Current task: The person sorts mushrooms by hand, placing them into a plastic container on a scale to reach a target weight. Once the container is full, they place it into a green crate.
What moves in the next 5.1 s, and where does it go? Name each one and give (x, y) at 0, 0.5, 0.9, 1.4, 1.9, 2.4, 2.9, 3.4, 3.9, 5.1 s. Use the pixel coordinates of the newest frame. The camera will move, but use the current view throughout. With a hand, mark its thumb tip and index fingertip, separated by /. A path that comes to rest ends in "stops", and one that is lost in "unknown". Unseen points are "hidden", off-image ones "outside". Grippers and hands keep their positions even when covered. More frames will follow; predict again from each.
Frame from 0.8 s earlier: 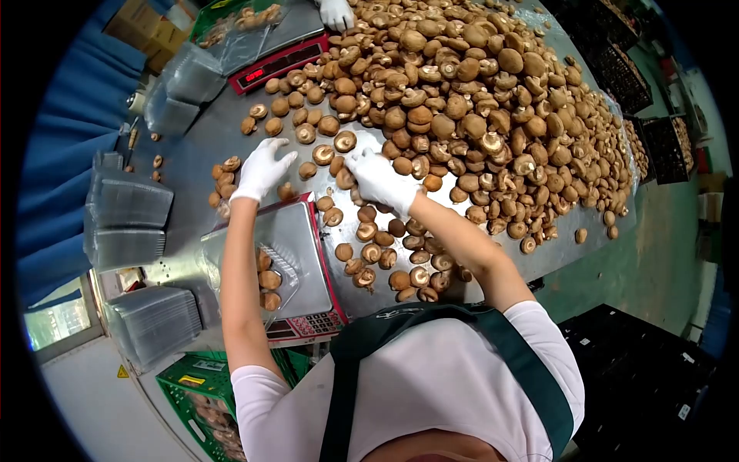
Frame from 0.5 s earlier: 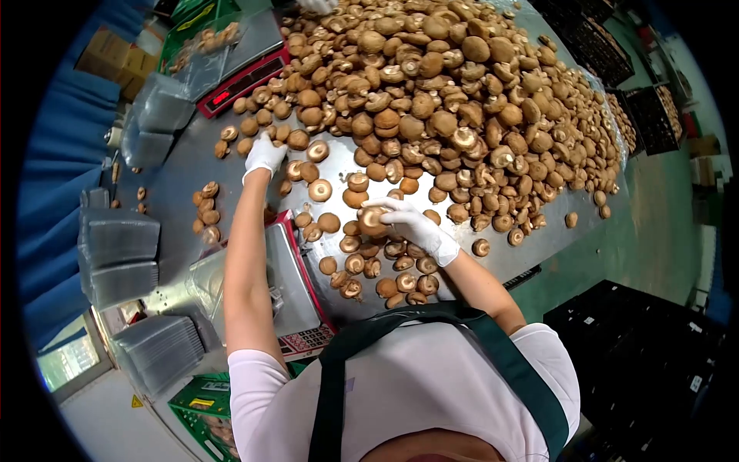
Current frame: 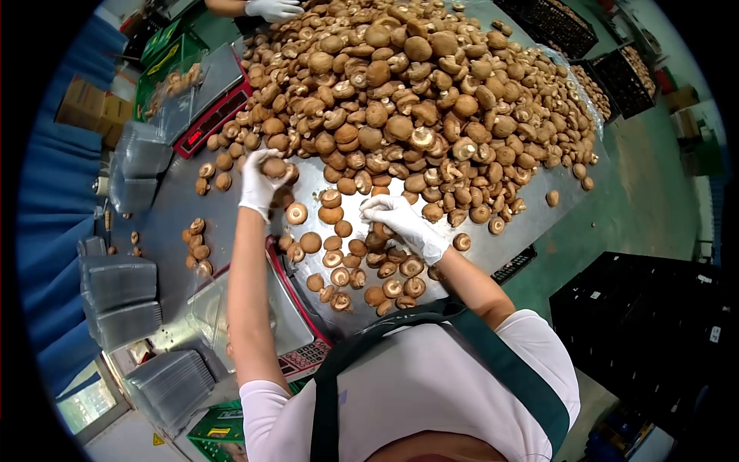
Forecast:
handful of brown mushrooms: (276, 170) (312, 150) (317, 171) (331, 219) (227, 332) (222, 347) stops
large brown mushroom: hidden hidden hidden (446, 40) (272, 280) (252, 337) (261, 333) stops
round brown mushroom: hidden hidden hidden hidden hidden hidden hidden hidden (294, 213) (253, 332)
left hand: (268, 153)/(278, 147) (324, 150)/(305, 147) (319, 168)/(314, 159) (320, 217)/(322, 202) (223, 339)/(208, 323) (223, 359)/(206, 354) (186, 362)/(181, 356) (208, 322)/(197, 318) (213, 321)/(203, 316) (245, 365)/(223, 355)
right hand: (366, 212)/(364, 213) (406, 217)/(405, 213) (426, 161)/(428, 146) (447, 49)/(456, 39) (280, 287)/(275, 271) (241, 338)/(224, 314) (287, 294)/(284, 277) (318, 274)/(315, 257) (295, 222)/(285, 215) (276, 316)/(274, 292)

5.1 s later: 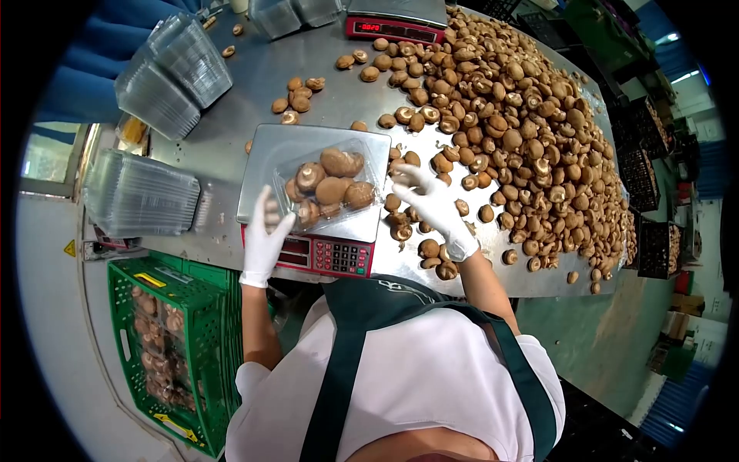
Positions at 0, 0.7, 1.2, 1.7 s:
clear plastic clamshell container: (328, 187) (333, 199) (324, 268) (293, 196)
handful of brown mushrooms: (323, 169) (332, 191) (309, 258) (290, 184)
large brown mushroom: (359, 194) (369, 204) (366, 280) (312, 218)
round brown mushroom: (331, 191) (321, 203) (315, 280) (287, 207)
left hand: (289, 215)/(270, 190) (304, 244)/(296, 232) (275, 261)/(260, 244) (266, 252)/(268, 247)
right hand: (394, 186)/(396, 170) (391, 214)/(392, 206) (373, 241)/(368, 238) (350, 228)/(355, 227)

